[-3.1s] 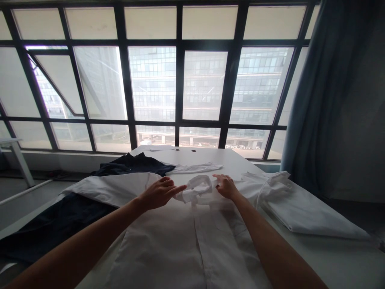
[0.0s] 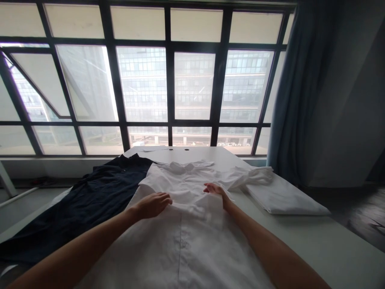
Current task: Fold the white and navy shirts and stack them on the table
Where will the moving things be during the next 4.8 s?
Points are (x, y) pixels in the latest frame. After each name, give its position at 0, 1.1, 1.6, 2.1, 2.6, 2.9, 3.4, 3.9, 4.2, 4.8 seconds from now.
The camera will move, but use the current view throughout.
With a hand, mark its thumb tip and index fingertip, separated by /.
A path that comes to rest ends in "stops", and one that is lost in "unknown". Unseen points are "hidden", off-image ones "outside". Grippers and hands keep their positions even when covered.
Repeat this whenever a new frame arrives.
white button-up shirt: (183, 221) (182, 220) (184, 221) (183, 222) (183, 216) (184, 212) (183, 207) (178, 217) (177, 216) (176, 214)
left hand: (167, 203)/(172, 206) (144, 184)/(146, 181) (146, 186)/(152, 186) (139, 187)/(143, 186) unknown
right hand: (207, 183)/(203, 185) (221, 235)/(209, 212) (232, 245)/(215, 216) (222, 246)/(209, 214) (200, 234)/(192, 213) (189, 252)/(177, 232) (189, 247)/(178, 234) (197, 278)/(180, 237) (196, 233)/(191, 223) unknown

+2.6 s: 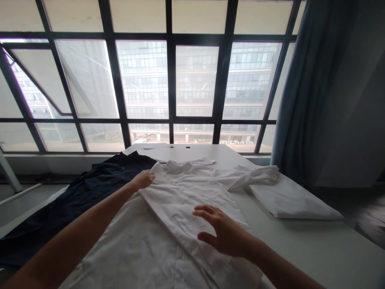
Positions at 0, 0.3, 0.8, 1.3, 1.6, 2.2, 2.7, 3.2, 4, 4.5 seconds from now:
white button-up shirt: (182, 216) (182, 212) (182, 208) (176, 218) (176, 217) (175, 214) (176, 215) (173, 227) (174, 235) (177, 231)
right hand: (198, 239)/(190, 215) (186, 258)/(174, 236) (186, 252)/(175, 237) outside/(176, 241) (193, 238)/(188, 225) unknown

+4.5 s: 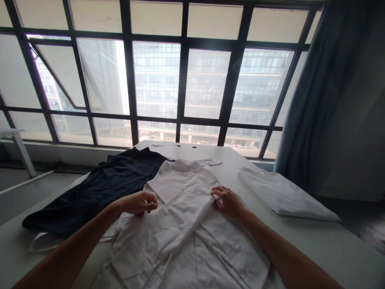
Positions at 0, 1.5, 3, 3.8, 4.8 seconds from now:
white button-up shirt: (189, 217) (188, 210) (190, 207) (188, 207) (198, 211)
left hand: (161, 208)/(155, 209) (189, 232)/(196, 209) (176, 179)/(177, 175) (188, 261)/(201, 232) unknown
right hand: (218, 200)/(210, 195) (210, 176)/(212, 171) (211, 182)/(211, 177) (215, 178)/(217, 174) unknown

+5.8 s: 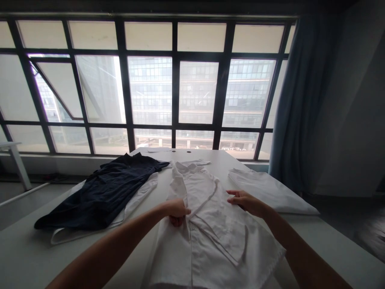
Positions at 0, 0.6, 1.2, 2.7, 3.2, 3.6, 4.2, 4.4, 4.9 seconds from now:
white button-up shirt: (202, 215) (191, 214) (189, 217) (189, 213) (187, 214) (187, 215) (186, 214) (186, 215) (187, 211)
left hand: (195, 213)/(184, 219) (183, 217)/(188, 208) (184, 228)/(190, 217) (170, 176)/(172, 176) (174, 174)/(170, 171) (172, 173)/(167, 177) (177, 180)/(175, 175) (177, 179)/(174, 175) unknown
right hand: (226, 199)/(223, 195) (195, 215)/(191, 203) (190, 220)/(189, 220) (189, 226)/(182, 213) (187, 230)/(181, 214) (186, 230)/(181, 214) (180, 230)/(176, 213) (177, 238)/(174, 217) (177, 238)/(174, 214)

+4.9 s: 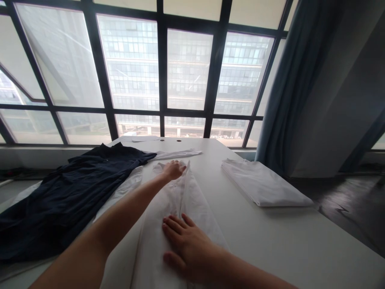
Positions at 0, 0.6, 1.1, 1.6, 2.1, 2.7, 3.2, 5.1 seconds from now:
white button-up shirt: (176, 219) (179, 214) (180, 212) (181, 212) (178, 213) (179, 213) (181, 211) (182, 220)
right hand: (162, 260)/(159, 225) (162, 263)/(158, 228) (161, 265)/(158, 229) (161, 266)/(159, 229) (162, 263)/(159, 228) (163, 262)/(161, 226) (161, 256)/(157, 222) (198, 207)/(202, 209)

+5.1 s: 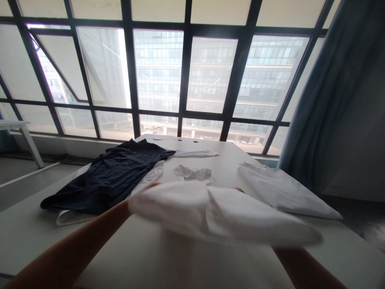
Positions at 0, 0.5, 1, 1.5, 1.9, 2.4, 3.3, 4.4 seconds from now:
white button-up shirt: (202, 205) (196, 196) (195, 194) (194, 196) (197, 197) (193, 197) (197, 219) (190, 189)
right hand: (217, 196)/(219, 199) (216, 191)/(216, 196) (216, 193)/(221, 191) (220, 217)/(219, 198) (209, 198)/(209, 186) (197, 206)/(200, 192) (197, 190)/(199, 179) (190, 198)/(190, 185)

